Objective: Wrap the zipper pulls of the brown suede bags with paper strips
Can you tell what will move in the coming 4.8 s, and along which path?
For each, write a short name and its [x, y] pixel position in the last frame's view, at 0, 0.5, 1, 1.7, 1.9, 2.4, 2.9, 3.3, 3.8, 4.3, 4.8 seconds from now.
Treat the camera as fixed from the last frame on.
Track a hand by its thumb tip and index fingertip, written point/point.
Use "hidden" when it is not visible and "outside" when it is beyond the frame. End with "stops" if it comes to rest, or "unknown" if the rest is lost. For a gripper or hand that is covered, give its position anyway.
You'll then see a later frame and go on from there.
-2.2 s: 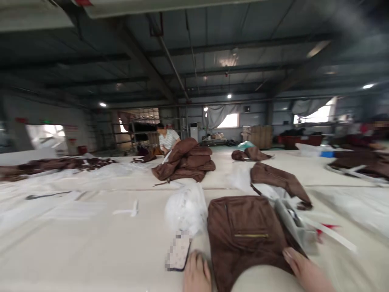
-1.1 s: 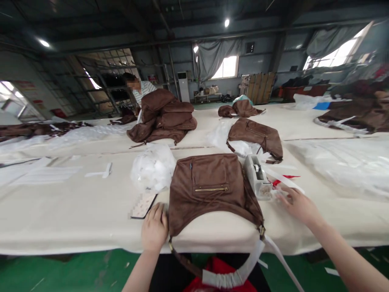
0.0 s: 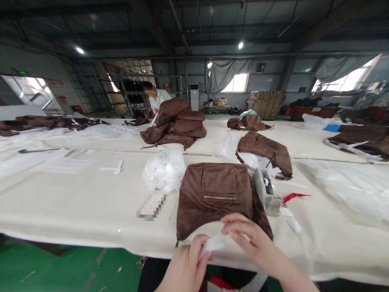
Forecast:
white paper strip: [213, 243] [176, 249] [164, 248] [166, 258] [169, 266] [178, 264] [194, 255] [205, 248] [206, 245] [210, 250] [213, 241]
left hand: [204, 252]/[209, 243] [184, 241]/[187, 245] [180, 237]/[182, 243] [181, 237]/[177, 243] [188, 245]/[183, 261] [195, 254]/[189, 266] unknown
right hand: [231, 232]/[224, 234] [220, 197]/[224, 205] [220, 202]/[222, 204] [223, 247]/[225, 244] [225, 234]/[226, 234] [221, 226]/[223, 225] [225, 227]/[220, 230] [217, 226]/[221, 239] [230, 224]/[227, 223] [232, 229]/[224, 215] [233, 225]/[230, 222]

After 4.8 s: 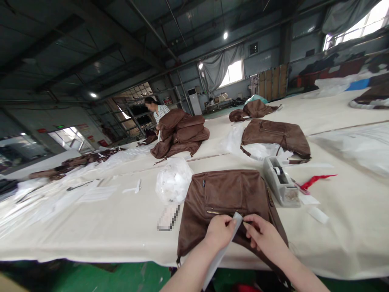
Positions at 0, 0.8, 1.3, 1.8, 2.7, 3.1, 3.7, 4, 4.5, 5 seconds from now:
white paper strip: [224, 246] [237, 223] [239, 224] [235, 226] [235, 231] [237, 227] [230, 252] [234, 242] [236, 231] [240, 234]
left hand: [236, 220]/[236, 230] [236, 234]/[238, 220] [237, 226]/[241, 227] [238, 226]/[238, 236] [237, 228]/[240, 238] [238, 230]/[242, 240] [240, 224]/[242, 241] [238, 225]/[243, 241] [237, 241]/[239, 228] [237, 234]/[240, 241]
right hand: [245, 225]/[242, 222] [238, 220]/[243, 230] [239, 217]/[245, 231] [288, 180]/[289, 183] [297, 206]/[299, 209] [237, 228]/[242, 237] [240, 232]/[242, 241] [237, 230]/[242, 240] [239, 220]/[248, 241] [242, 234]/[248, 245]

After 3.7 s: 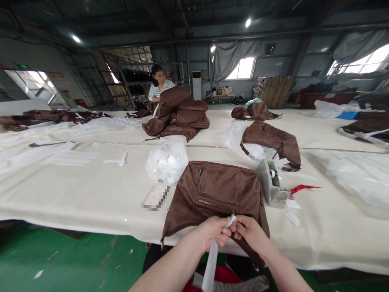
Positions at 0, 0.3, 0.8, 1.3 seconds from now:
white paper strip: [219, 239] [223, 230] [227, 221] [230, 224]
left hand: [234, 215]/[233, 231] [230, 216]/[233, 231] [225, 229]/[229, 218] [228, 224]/[229, 231]
right hand: [231, 222]/[232, 231] [227, 220]/[230, 229] [234, 212]/[239, 231] [234, 225]/[236, 234]

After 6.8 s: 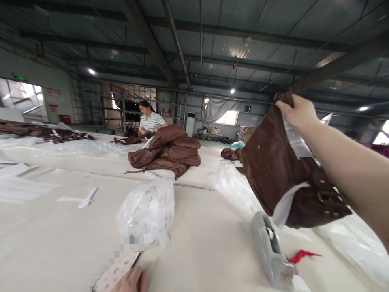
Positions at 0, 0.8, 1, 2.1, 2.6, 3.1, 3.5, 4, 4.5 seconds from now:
brown suede bag: [286, 170] [217, 200] [210, 241] [212, 264] [210, 272] [212, 263] stops
white paper strip: hidden hidden hidden hidden hidden hidden hidden [280, 229] [298, 244]
right hand: [278, 103]/[279, 105] [205, 221]/[208, 216] outside outside outside outside [309, 286]/outside [279, 229]/[281, 225] [305, 246]/[295, 233]

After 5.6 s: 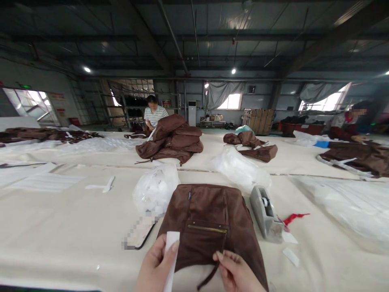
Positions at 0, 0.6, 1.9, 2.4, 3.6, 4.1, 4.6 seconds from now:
white paper strip: [171, 255] outside outside [215, 256] [222, 244] [222, 247] [223, 250]
left hand: [178, 246]/[177, 249] outside [220, 251]/[216, 263] [225, 235]/[222, 245] [224, 244]/[224, 254] [219, 249]/[222, 260] [219, 249]/[221, 261]
right hand: [219, 254]/[213, 262] [221, 263]/[219, 261] [234, 248]/[229, 233] [234, 241]/[230, 248] [225, 238]/[227, 253] unknown

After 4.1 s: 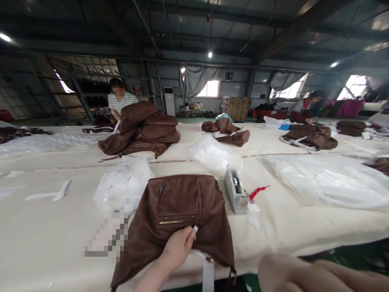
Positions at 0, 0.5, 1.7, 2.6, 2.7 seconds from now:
brown suede bag: [179, 219] [180, 221] [177, 210] [181, 213] [181, 214]

